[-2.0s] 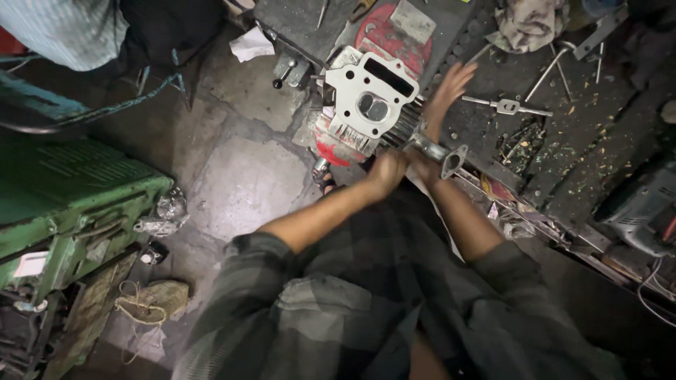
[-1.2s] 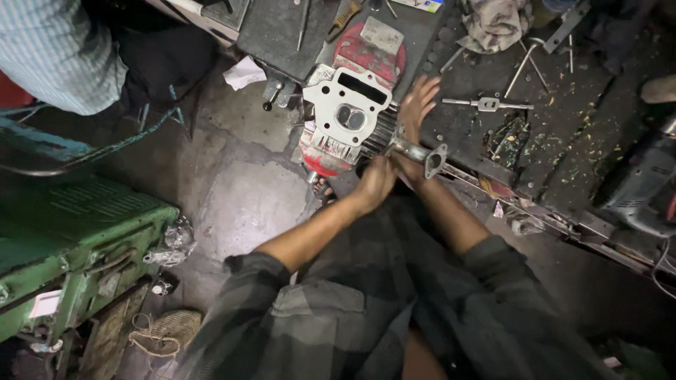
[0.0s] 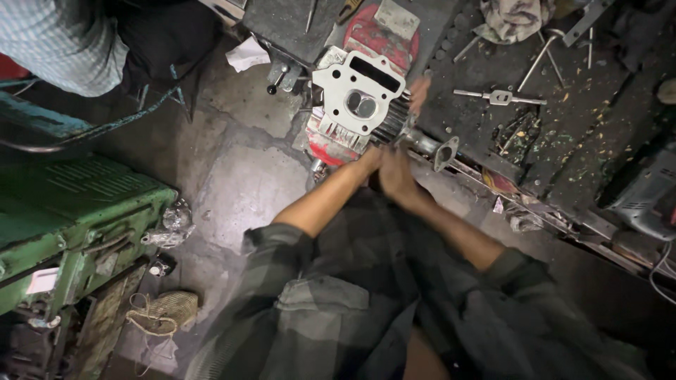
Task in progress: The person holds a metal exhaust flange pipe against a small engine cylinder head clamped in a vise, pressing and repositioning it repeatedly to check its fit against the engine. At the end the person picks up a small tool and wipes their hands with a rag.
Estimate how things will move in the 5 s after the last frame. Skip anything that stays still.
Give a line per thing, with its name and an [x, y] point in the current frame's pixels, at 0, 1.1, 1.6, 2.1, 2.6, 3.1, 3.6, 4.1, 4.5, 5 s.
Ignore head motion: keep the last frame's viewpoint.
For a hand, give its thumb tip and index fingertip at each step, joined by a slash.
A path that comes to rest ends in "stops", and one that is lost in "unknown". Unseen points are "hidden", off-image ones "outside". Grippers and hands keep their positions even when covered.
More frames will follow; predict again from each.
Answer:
left hand: [396, 124]/[414, 119] [399, 130]/[409, 129] [404, 131]/[409, 132] [402, 135]/[406, 126] [402, 139]/[412, 132] [401, 138]/[414, 136] [402, 147]/[406, 141] [397, 154]/[399, 145] [401, 139]/[412, 138] [402, 140]/[413, 140]
right hand: [377, 145]/[401, 115] [383, 142]/[387, 128] [392, 131]/[390, 123] [391, 137]/[391, 126] [398, 133]/[397, 120] [384, 152]/[380, 138] [392, 124]/[399, 112] [405, 123]/[409, 94] [385, 141]/[391, 126] [385, 150]/[394, 138]

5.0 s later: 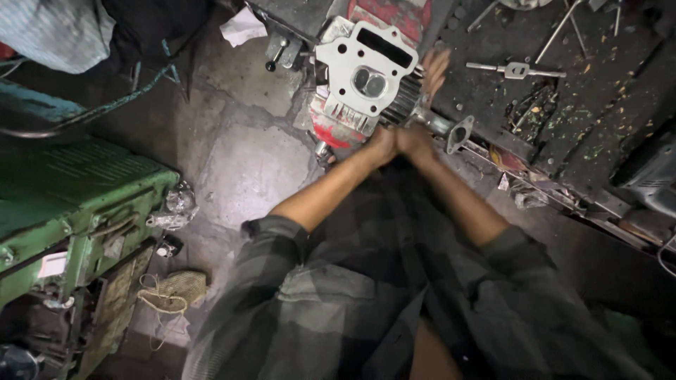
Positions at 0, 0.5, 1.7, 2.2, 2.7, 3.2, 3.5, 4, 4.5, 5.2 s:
left hand: [408, 117]/[420, 117] [405, 117]/[416, 118] [406, 110]/[418, 112] [406, 108]/[417, 112] [413, 106]/[425, 111] [407, 104]/[417, 105] [406, 118]/[416, 115] [406, 121]/[416, 114] [407, 119]/[417, 109] [411, 117]/[417, 99]
right hand: [390, 128]/[400, 115] [391, 112]/[404, 90] [393, 119]/[397, 102] [390, 131]/[389, 123] [395, 126]/[396, 110] [393, 116]/[393, 105] [407, 81]/[429, 48] [396, 101]/[421, 61] [399, 100]/[419, 68] [396, 114]/[395, 99]

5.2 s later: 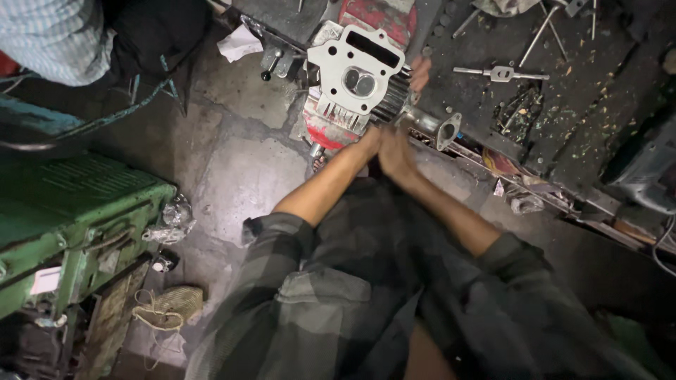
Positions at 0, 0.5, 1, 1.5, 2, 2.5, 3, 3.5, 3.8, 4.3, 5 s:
left hand: [403, 123]/[409, 106] [395, 112]/[413, 107] [399, 112]/[412, 113] [397, 113]/[408, 109] [399, 116]/[410, 116] [402, 116]/[403, 107] [400, 114]/[406, 107] [381, 144]/[388, 134] [359, 155]/[367, 154] [342, 168]/[347, 162] [333, 112]/[347, 95]
right hand: [389, 121]/[388, 106] [382, 122]/[394, 102] [390, 122]/[394, 103] [385, 125]/[387, 104] [382, 138]/[381, 129] [385, 122]/[385, 109] [389, 133]/[388, 127] [409, 98]/[425, 63] [383, 154]/[389, 133] [413, 147]/[412, 147] [434, 100]/[396, 88]

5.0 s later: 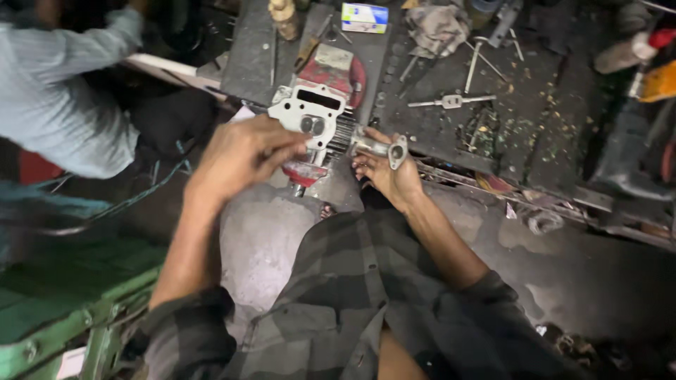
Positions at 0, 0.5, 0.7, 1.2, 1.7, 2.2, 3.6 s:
metal engine valve: [318, 126] [311, 127] [311, 128] [308, 127] [266, 178] [216, 237] [451, 219]
dirty grey rag: [436, 30] [436, 30] [436, 30] [436, 30] [436, 30] outside [528, 235]
left hand: [298, 155]/[308, 140] [297, 146]/[301, 117] stops
right hand: [398, 134]/[365, 131] [374, 133]/[357, 142] [373, 131]/[356, 141] [367, 132]/[352, 137] [423, 57]/[426, 39] outside [494, 218]/[490, 203]

